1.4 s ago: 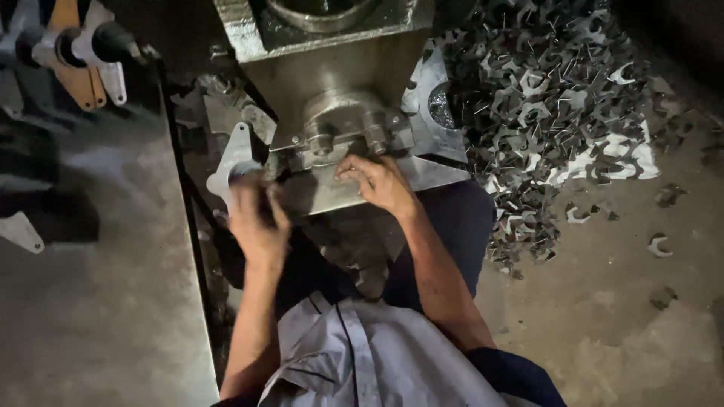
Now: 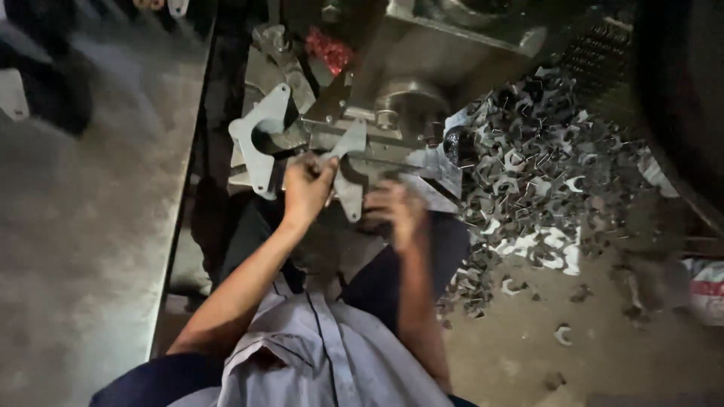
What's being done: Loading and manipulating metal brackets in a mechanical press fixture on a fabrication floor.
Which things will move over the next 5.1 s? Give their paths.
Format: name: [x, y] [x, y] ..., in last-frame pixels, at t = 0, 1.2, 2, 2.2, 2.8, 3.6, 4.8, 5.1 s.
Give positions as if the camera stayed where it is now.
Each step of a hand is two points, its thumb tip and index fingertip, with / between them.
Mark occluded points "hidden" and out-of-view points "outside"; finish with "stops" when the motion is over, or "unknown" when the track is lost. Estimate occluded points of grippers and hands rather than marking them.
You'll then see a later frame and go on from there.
flat metal bracket with U-shaped notch: [345, 167] [371, 143] [404, 158] [400, 168] [401, 156] [492, 154] hidden hidden
flat metal bracket with U-shaped notch: [248, 138] [248, 138] [248, 138] [248, 138] [248, 138] [270, 133] [344, 149] [375, 140]
left hand: [336, 163]/[329, 179] [349, 163]/[355, 142] [352, 189]/[353, 185] [355, 191]/[354, 188] [310, 166]/[298, 150] [273, 140]/[253, 140] [329, 178]/[323, 157] [348, 152]/[353, 132]
right hand: [400, 185]/[385, 179] [400, 168]/[383, 165] [399, 171]/[388, 166] [396, 187]/[381, 173] [393, 178]/[387, 165] [494, 175]/[493, 161] [376, 165]/[353, 179] [398, 169]/[374, 168]

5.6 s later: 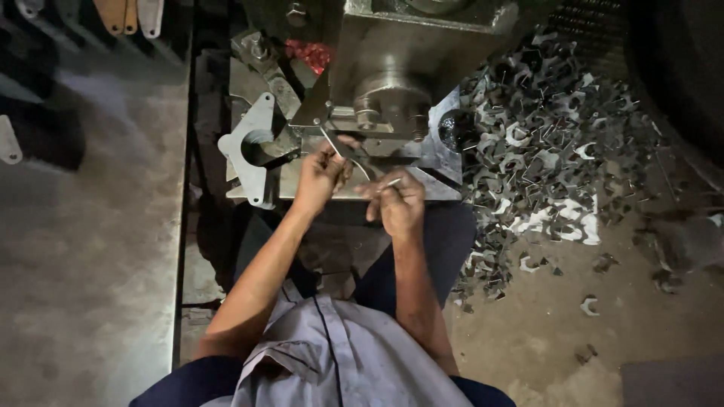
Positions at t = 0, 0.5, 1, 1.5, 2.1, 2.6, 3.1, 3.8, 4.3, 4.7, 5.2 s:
flat metal bracket with U-shaped notch: [351, 159] [392, 150] [403, 151] [404, 152] [399, 147] [397, 154] [391, 151] [522, 179] hidden hidden hidden
left hand: [345, 157]/[350, 147] [344, 177]/[344, 173] [356, 180]/[342, 188] [354, 177]/[339, 185] [353, 177]/[339, 186] [351, 179]/[337, 185] [347, 179]/[334, 187] [349, 180]/[338, 184] [359, 184]/[350, 184] [368, 198]/[359, 187] [375, 197]/[372, 173]
right hand: [386, 185]/[382, 186] [386, 165]/[374, 160] [383, 171]/[370, 162] [378, 168]/[367, 161] [376, 164]/[365, 161] [376, 170]/[364, 164] [365, 152]/[382, 139] [524, 182]/[519, 181] [434, 171]/[427, 167] [396, 165]/[392, 166] [369, 168]/[366, 169]

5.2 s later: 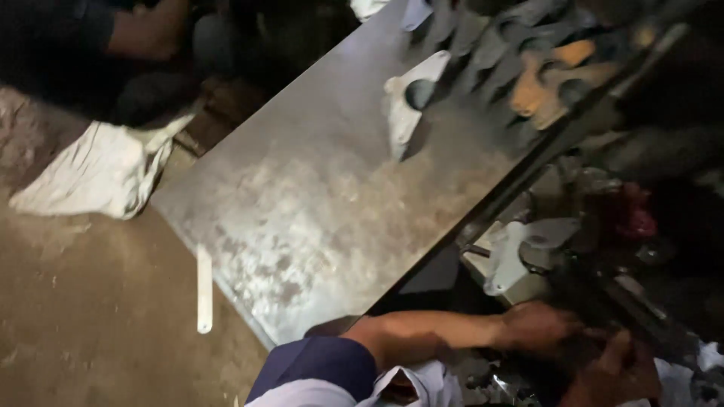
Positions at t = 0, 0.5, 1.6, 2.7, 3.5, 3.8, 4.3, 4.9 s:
flat metal bracket with U-shaped notch: [511, 246] [511, 246] [511, 246] [603, 246] [631, 298] [649, 285] [649, 274] [670, 285]
left hand: [560, 347]/[575, 327] [560, 318]/[581, 308] [584, 324]/[593, 318] [611, 235]/[587, 226] [629, 307]/[609, 308] [629, 327]/[623, 314] [608, 322]/[597, 316] [609, 309]/[630, 297]
right hand: [621, 338]/[603, 330] [643, 347]/[621, 334] [669, 372]/[650, 367] [616, 343]/[587, 331] [622, 337]/[611, 345] [662, 317]/[650, 323] [659, 298]/[631, 308] [716, 334]/[633, 305]

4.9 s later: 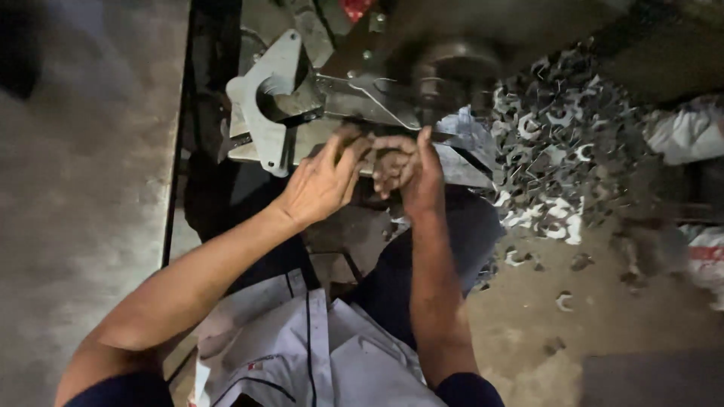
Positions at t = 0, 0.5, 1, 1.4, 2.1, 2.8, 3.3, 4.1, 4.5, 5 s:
flat metal bracket with U-shaped notch: [385, 107] [395, 128] [426, 131] [416, 129] [421, 131] hidden hidden hidden hidden hidden
flat metal bracket with U-shaped notch: [249, 97] [249, 97] [249, 97] [249, 97] [244, 91] [351, 113] [355, 112] [370, 137] [424, 135] [422, 120]
left hand: [360, 166]/[365, 144] [367, 114]/[371, 108] [353, 171]/[359, 168] [317, 146]/[323, 141] [242, 104]/[205, 116] [350, 102]/[345, 127] [343, 102]/[337, 121] [354, 129]/[366, 127] [335, 157]/[345, 145] [238, 98]/[209, 114]
right hand: [430, 129]/[377, 145] [454, 150]/[428, 125] [402, 153]/[398, 143] [390, 151]/[392, 135] [396, 141]/[434, 112] [529, 150]/[509, 130] [375, 139]/[366, 150] [442, 170]/[424, 169] [402, 158]/[394, 149] [393, 144]/[431, 111]

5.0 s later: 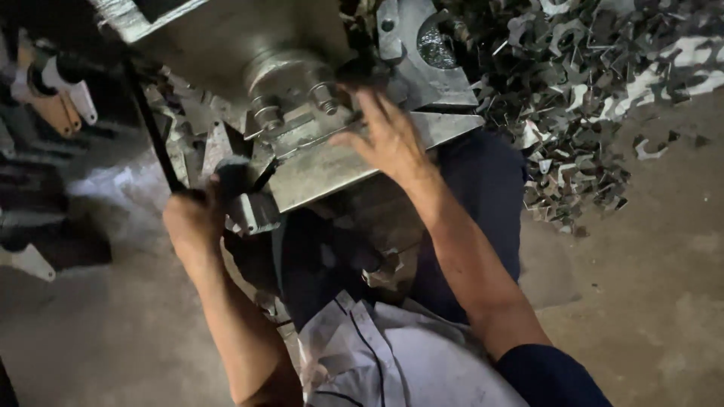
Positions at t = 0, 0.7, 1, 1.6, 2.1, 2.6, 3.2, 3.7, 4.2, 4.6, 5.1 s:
flat metal bracket with U-shaped notch: [345, 104] [416, 117] hidden hidden hidden hidden hidden hidden hidden hidden hidden
flat metal bracket with U-shaped notch: [213, 172] [295, 145] [297, 141] [280, 128] [312, 117] [351, 108] [342, 104] [425, 90] hidden hidden hidden
flat metal bracket with U-shaped notch: hidden [213, 180] [213, 180] [213, 180] [213, 180] [213, 180] [206, 170] [259, 182] [308, 139] [298, 136] [317, 125]
left hand: [215, 177]/[206, 200] [284, 135]/[289, 158] [284, 127]/[293, 153] [298, 152]/[267, 128] [314, 136]/[308, 121] [322, 179]/[322, 170] [211, 169]/[184, 180] [224, 169]/[218, 174] [287, 120]/[296, 142] [304, 173]/[302, 174] [282, 120]/[283, 114]
right hand: [333, 142]/[348, 92] [419, 87]/[409, 97] [326, 159]/[326, 165] [342, 117]/[329, 138] [342, 144]/[340, 148] [335, 138]/[329, 135] [315, 139]/[324, 97] [416, 77]/[419, 69] [324, 150]/[323, 159] [325, 144]/[325, 152] [368, 109]/[342, 102]

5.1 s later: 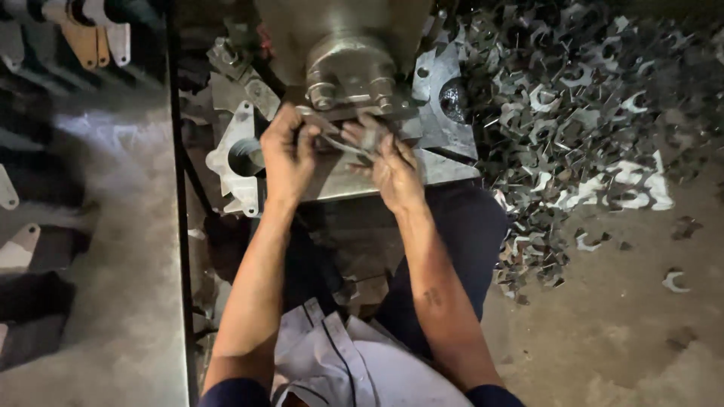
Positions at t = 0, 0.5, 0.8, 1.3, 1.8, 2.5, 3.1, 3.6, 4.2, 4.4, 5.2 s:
flat metal bracket with U-shaped notch: [337, 135] [380, 131] [384, 125] [375, 120] hidden hidden hidden hidden hidden hidden hidden
flat metal bracket with U-shaped notch: [224, 159] [224, 159] [224, 159] [244, 148] [316, 140] [326, 128] [331, 138] [390, 124] [377, 111] [468, 131] hidden
flat metal bracket with U-shaped notch: hidden hidden hidden hidden [223, 156] [223, 156] [223, 156] [223, 156] [232, 145] [282, 164] [321, 141]
left hand: [306, 121]/[311, 115] [325, 170]/[324, 159] [252, 157]/[215, 137] [235, 146]/[223, 155] [304, 124]/[307, 145] [319, 183]/[302, 163] [326, 145]/[330, 142] [285, 158]/[271, 137] [235, 146]/[220, 152] [278, 165]/[271, 170] [315, 146]/[311, 157]
right hand: [394, 132]/[368, 119] [367, 148]/[362, 144] [365, 149]/[364, 142] [406, 127]/[404, 112] [390, 141]/[367, 156] [373, 134]/[343, 159] [370, 160]/[366, 166] [375, 151]/[365, 144] [401, 119]/[402, 106] [497, 123]/[487, 127] [346, 151]/[345, 159]

